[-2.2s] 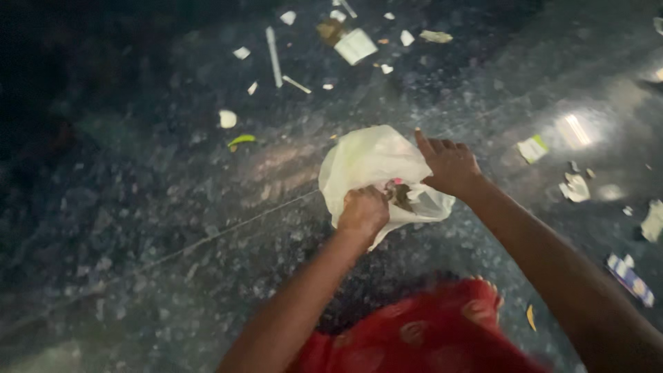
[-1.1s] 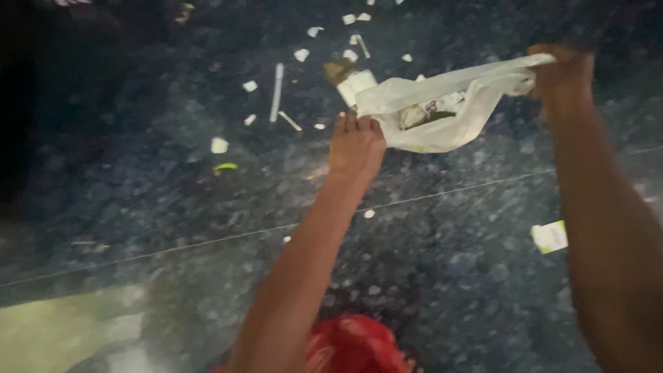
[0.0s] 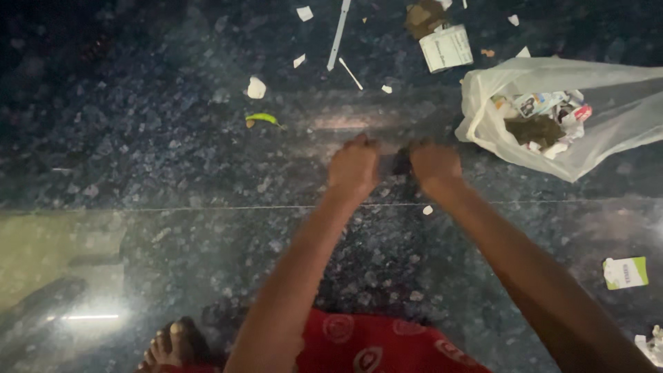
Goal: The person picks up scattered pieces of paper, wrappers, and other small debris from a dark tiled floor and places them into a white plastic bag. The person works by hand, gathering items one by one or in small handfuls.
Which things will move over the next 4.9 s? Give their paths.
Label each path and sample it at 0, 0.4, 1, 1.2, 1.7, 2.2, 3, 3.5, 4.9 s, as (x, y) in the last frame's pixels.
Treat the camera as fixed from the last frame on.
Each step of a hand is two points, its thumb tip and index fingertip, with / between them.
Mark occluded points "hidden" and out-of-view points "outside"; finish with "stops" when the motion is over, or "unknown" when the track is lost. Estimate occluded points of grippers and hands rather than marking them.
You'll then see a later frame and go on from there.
green chili: (262, 118) (262, 118) (262, 118) (262, 118) (262, 118) (262, 118) (262, 118) (296, 127) hidden
rounded white paper scrap: (256, 88) (256, 88) (256, 88) (256, 88) (256, 88) (256, 88) (256, 88) (277, 92) hidden
left hand: (368, 170)/(372, 152) (362, 157)/(363, 151) (369, 133)/(369, 130) (388, 109)/(392, 102) (549, 95)/(552, 63) (434, 114)/(433, 99) (325, 195)/(324, 177) (294, 125)/(300, 93) (553, 118)/(539, 64)
right hand: (419, 170)/(419, 155) (402, 164)/(398, 159) (386, 145)/(381, 137) (401, 121)/(398, 110) (542, 97)/(553, 59) (439, 120)/(439, 96) (342, 214)/(339, 208) (314, 136)/(310, 123) (555, 91)/(550, 77)

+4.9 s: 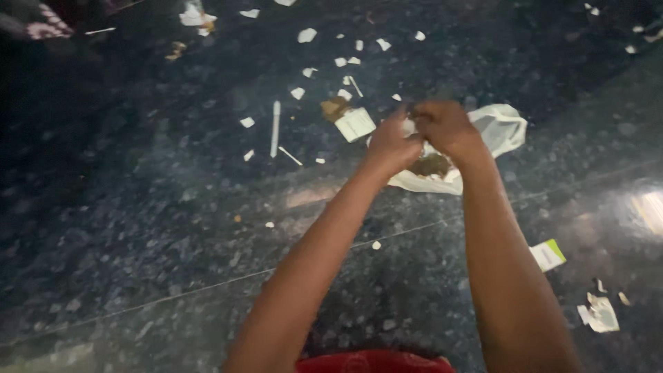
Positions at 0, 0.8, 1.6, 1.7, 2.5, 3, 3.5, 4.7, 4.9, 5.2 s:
square white paper scrap: (247, 122) (247, 122) (247, 122) (247, 122) (247, 122) (250, 100) (248, 122) hidden hidden hidden
left hand: (421, 136)/(402, 103) (252, 202)/(250, 190) (271, 157)/(271, 153) (264, 150)/(264, 144) (273, 173)/(273, 149) (278, 178)/(273, 156) (272, 172)/(274, 170) (365, 157)/(361, 158) (423, 137)/(419, 133) (397, 127)/(398, 121)
right hand: (418, 118)/(413, 109) (305, 205)/(300, 190) (293, 159)/(290, 149) (286, 131)/(280, 122) (288, 161)/(281, 151) (289, 128)/(272, 112) (290, 160)/(285, 151) (366, 154)/(364, 147) (424, 137)/(423, 128) (444, 129)/(441, 116)

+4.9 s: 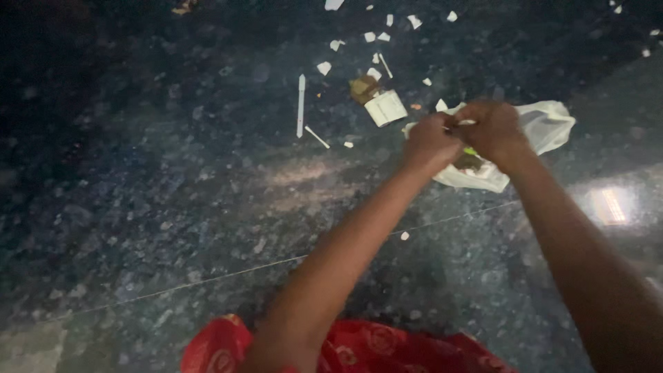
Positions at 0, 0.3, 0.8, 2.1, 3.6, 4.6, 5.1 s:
long white strip: (300, 106) (300, 106) (300, 106) (300, 106) (300, 106) (364, 109) (549, 79)
left hand: (462, 131)/(455, 127) (435, 119)/(435, 112) (407, 173)/(404, 170) (492, 128)/(485, 123) (294, 128)/(285, 110) (354, 105)/(350, 95) (510, 48)/(510, 4)
right hand: (460, 130)/(458, 121) (483, 124)/(481, 109) (411, 174)/(418, 178) (469, 145)/(472, 125) (335, 160)/(339, 149) (362, 154)/(366, 153) (553, 102)/(560, 91)

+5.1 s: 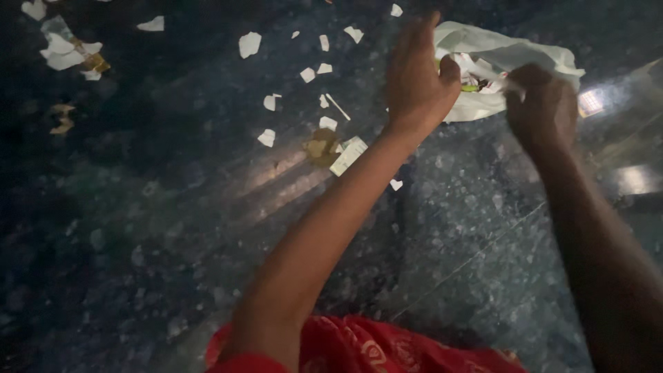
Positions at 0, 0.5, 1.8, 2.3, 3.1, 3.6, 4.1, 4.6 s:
white printed packet: (348, 155) (348, 155) (403, 163) (492, 189) (546, 44) hidden hidden hidden
left hand: (448, 57)/(434, 12) (369, 135)/(359, 121) (389, 102)/(389, 106) (429, 120)/(423, 107) (445, 77)/(457, 62) (440, 76)/(452, 50) (372, 93)/(379, 57) (270, 187)/(268, 168)
right hand: (510, 93)/(514, 79) (393, 160)/(396, 144) (406, 135)/(420, 136) (442, 135)/(437, 125) (476, 80)/(469, 69) (478, 72)/(479, 46) (411, 102)/(409, 68) (330, 196)/(323, 169)

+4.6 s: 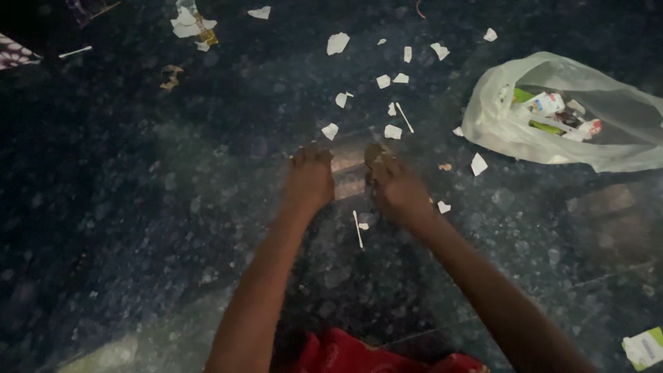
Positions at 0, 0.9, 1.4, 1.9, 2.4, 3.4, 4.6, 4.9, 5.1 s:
white paper scrap: (329, 131) (304, 114) hidden hidden hidden hidden hidden hidden hidden
left hand: (325, 172)/(326, 155) (321, 139)/(308, 96) (312, 143)/(311, 139) (342, 154)/(344, 154) (532, 85)/(523, 81) (384, 132)/(385, 123) (398, 161)/(400, 144) (463, 127)/(462, 113) (513, 104)/(514, 82)
right hand: (377, 188)/(375, 162) (333, 112)/(320, 86) (326, 152)/(323, 141) (350, 160)/(348, 151) (541, 82)/(533, 69) (406, 144)/(398, 127) (411, 153)/(409, 144) (459, 122)/(459, 117) (535, 85)/(531, 80)

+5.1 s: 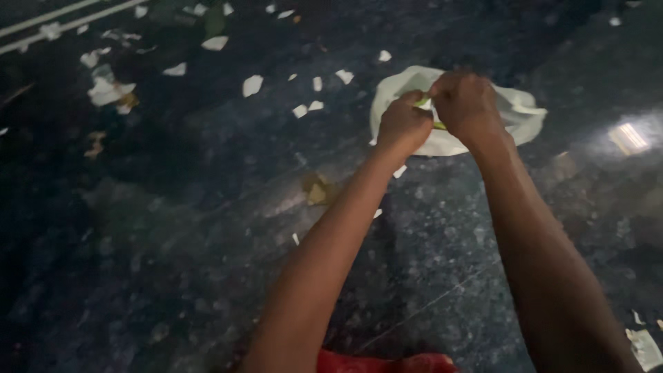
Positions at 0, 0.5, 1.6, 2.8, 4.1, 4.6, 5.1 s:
brown cardboard scrap: (318, 190) hidden (332, 190) hidden hidden hidden hidden
left hand: (422, 114)/(420, 96) (342, 20)/(346, 17) (319, 194)/(327, 179) (430, 96)/(424, 71) (347, 223)/(345, 220) (365, 199)/(373, 183) (370, 200)/(373, 191)
right hand: (435, 96)/(430, 93) (359, 239)/(327, 197) (341, 193)/(343, 173) (449, 99)/(462, 66) (353, 230)/(349, 217) (388, 196)/(394, 187) (378, 204)/(382, 199)

